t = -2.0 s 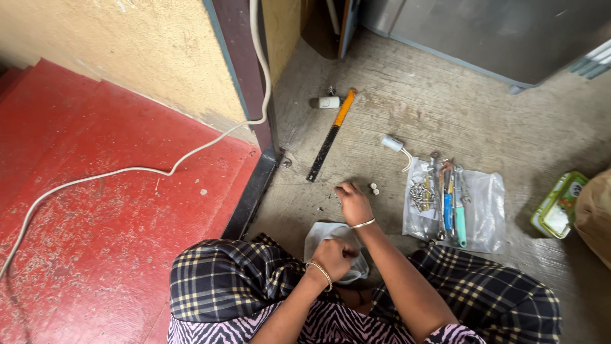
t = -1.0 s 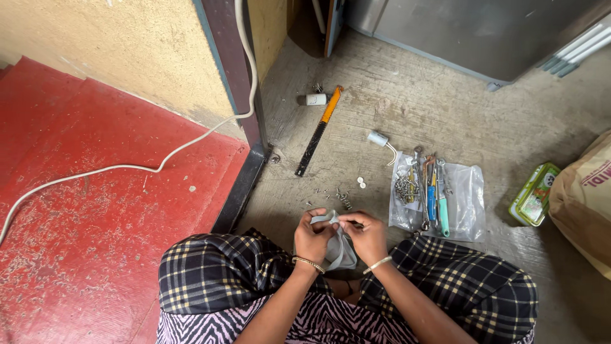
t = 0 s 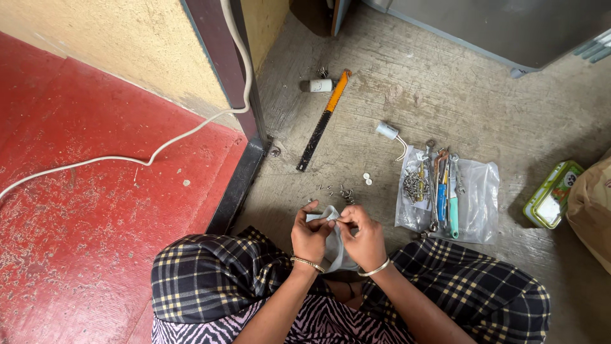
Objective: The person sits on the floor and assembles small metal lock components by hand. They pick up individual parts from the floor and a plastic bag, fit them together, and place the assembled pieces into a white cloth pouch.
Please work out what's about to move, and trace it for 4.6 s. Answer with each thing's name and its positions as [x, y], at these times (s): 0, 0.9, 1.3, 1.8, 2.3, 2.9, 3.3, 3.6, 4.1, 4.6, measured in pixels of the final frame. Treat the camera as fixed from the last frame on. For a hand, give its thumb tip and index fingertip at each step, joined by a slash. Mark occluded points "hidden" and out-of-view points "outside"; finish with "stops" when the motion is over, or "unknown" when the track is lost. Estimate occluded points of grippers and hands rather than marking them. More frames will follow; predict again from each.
small metal screw: [335, 221] [337, 220] [336, 220] hidden hidden hidden hidden hidden hidden [405, 185]
right hand: [339, 222]/[345, 214] [341, 220]/[350, 212] [343, 218]/[345, 211] [335, 227]/[343, 220] [337, 227]/[340, 221] [337, 220]/[336, 219] [333, 217]/[335, 218] [333, 224]/[331, 214] [342, 222]/[341, 215] [402, 185]/[405, 180]

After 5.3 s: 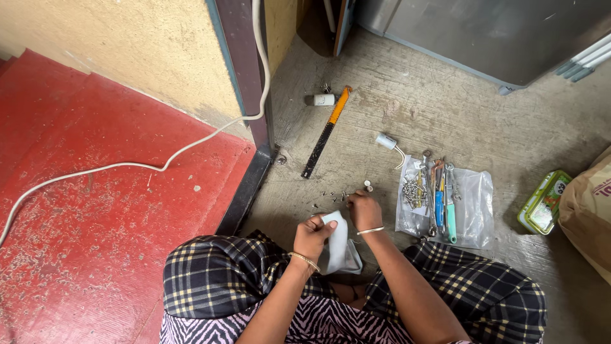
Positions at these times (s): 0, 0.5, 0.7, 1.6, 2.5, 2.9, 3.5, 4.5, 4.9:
white cloth: [339, 245] [339, 245] [339, 246] [338, 245] [334, 240] [329, 235] [328, 232] [328, 228] [326, 227]
small metal screw: [348, 200] [340, 217] [337, 219] [337, 218] [339, 214] hidden hidden hidden hidden
left hand: [334, 224]/[335, 225] [332, 221]/[320, 202] [334, 224]/[322, 202] [332, 224]/[322, 198] [334, 225]/[318, 199] [314, 213]/[299, 196] [312, 216]/[306, 202] [327, 220]/[312, 198] [323, 225]/[310, 200]
right hand: [349, 204]/[349, 203] [345, 218]/[343, 214] [341, 219]/[348, 214] [340, 217]/[348, 207] [340, 214]/[342, 211] [344, 232]/[340, 231] [334, 267]/[332, 267] [336, 217]/[337, 201] [328, 223]/[336, 201]

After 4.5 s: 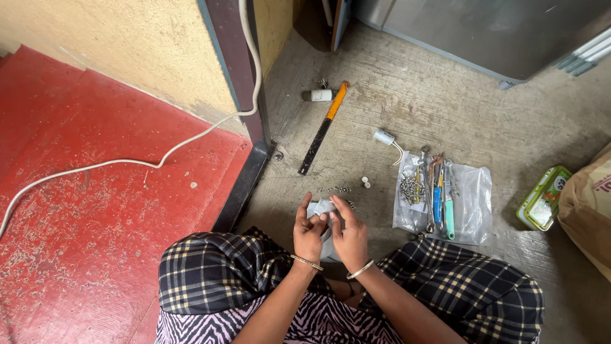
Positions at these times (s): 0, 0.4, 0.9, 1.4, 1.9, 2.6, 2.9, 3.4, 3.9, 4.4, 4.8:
white cloth: [326, 226] [324, 225] [323, 228] [334, 235] [334, 237] [332, 235] [330, 235] [337, 237] [336, 235] [339, 236] [344, 256]
left hand: [325, 217]/[310, 196] [321, 222]/[308, 198] [325, 219]/[313, 200] [333, 221]/[323, 200] [326, 224]/[320, 205] [332, 226]/[320, 212] [322, 220]/[309, 210] [330, 219]/[325, 205] [322, 216]/[324, 203] [341, 226]/[338, 228] [365, 271]/[367, 264]
right hand: [333, 214]/[335, 198] [326, 221]/[333, 198] [333, 224]/[345, 198] [347, 205]/[339, 203] [330, 220]/[330, 215] [339, 213]/[338, 210] [332, 217]/[328, 215] [340, 213]/[338, 206] [332, 223]/[334, 213] [421, 179]/[427, 173] [352, 200]/[350, 192]

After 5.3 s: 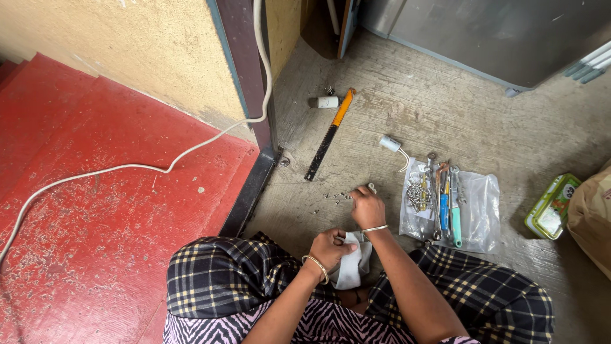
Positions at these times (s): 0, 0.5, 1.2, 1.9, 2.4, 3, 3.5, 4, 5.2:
small metal screw: hidden hidden [352, 207] [346, 203] [341, 232] [346, 229] [347, 225] [350, 224] hidden
left hand: [355, 247]/[348, 240] [342, 231]/[339, 230] [356, 247]/[351, 251] [337, 225]/[338, 231] [345, 232]/[344, 237] [344, 229]/[345, 237] [343, 226]/[344, 236] [343, 225]/[340, 240] [329, 226]/[334, 230]
right hand: [357, 201]/[352, 197] [359, 202]/[358, 198] [353, 209]/[355, 204] [349, 210]/[346, 205] [348, 235]/[344, 228] [352, 229]/[351, 226] [353, 223]/[352, 219] [354, 225]/[354, 221] [344, 232]/[341, 227]

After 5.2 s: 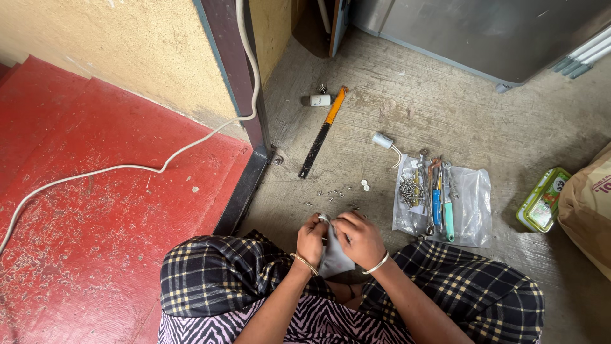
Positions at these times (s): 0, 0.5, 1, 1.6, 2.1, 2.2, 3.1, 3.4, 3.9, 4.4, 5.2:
small metal screw: hidden hidden hidden hidden hidden hidden hidden [350, 190] [340, 226] [343, 223] [341, 220]
left hand: [323, 222]/[328, 226] [336, 222]/[340, 224] [339, 223]/[339, 228] [334, 219]/[334, 225] [333, 219]/[334, 233] [335, 220]/[335, 229] [345, 231]/[339, 236] [336, 225]/[326, 239] [336, 230]/[331, 238] [339, 230]/[331, 241] [337, 230]/[333, 235]
right hand: [337, 228]/[334, 223] [342, 225]/[339, 218] [342, 231]/[340, 229] [338, 226]/[337, 228] [337, 222]/[335, 230] [338, 220]/[337, 223] [384, 184]/[381, 178] [351, 187]/[351, 185] [342, 227]/[342, 222] [343, 223]/[350, 209] [343, 221]/[351, 208]

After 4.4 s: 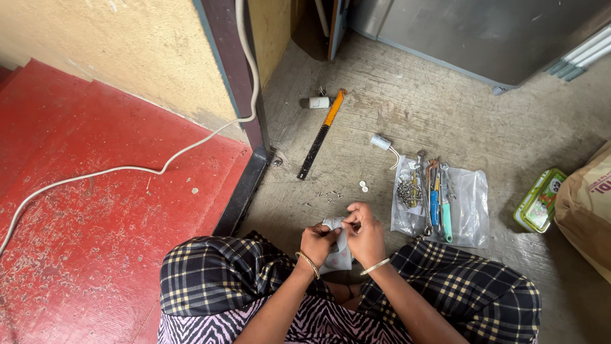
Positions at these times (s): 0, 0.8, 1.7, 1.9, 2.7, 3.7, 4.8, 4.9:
left hand: [338, 231]/[331, 242] [337, 230]/[333, 235] [336, 226]/[336, 221] [339, 228]/[336, 224] [336, 225]/[337, 221] [334, 235]/[336, 221] [330, 227]/[326, 227] [328, 225]/[324, 228]
right hand: [343, 223]/[349, 210] [343, 221]/[350, 208] [344, 225]/[346, 212] [340, 232]/[340, 220] [342, 222]/[344, 215] [389, 198]/[385, 200] [343, 202]/[340, 197] [343, 202]/[341, 195]

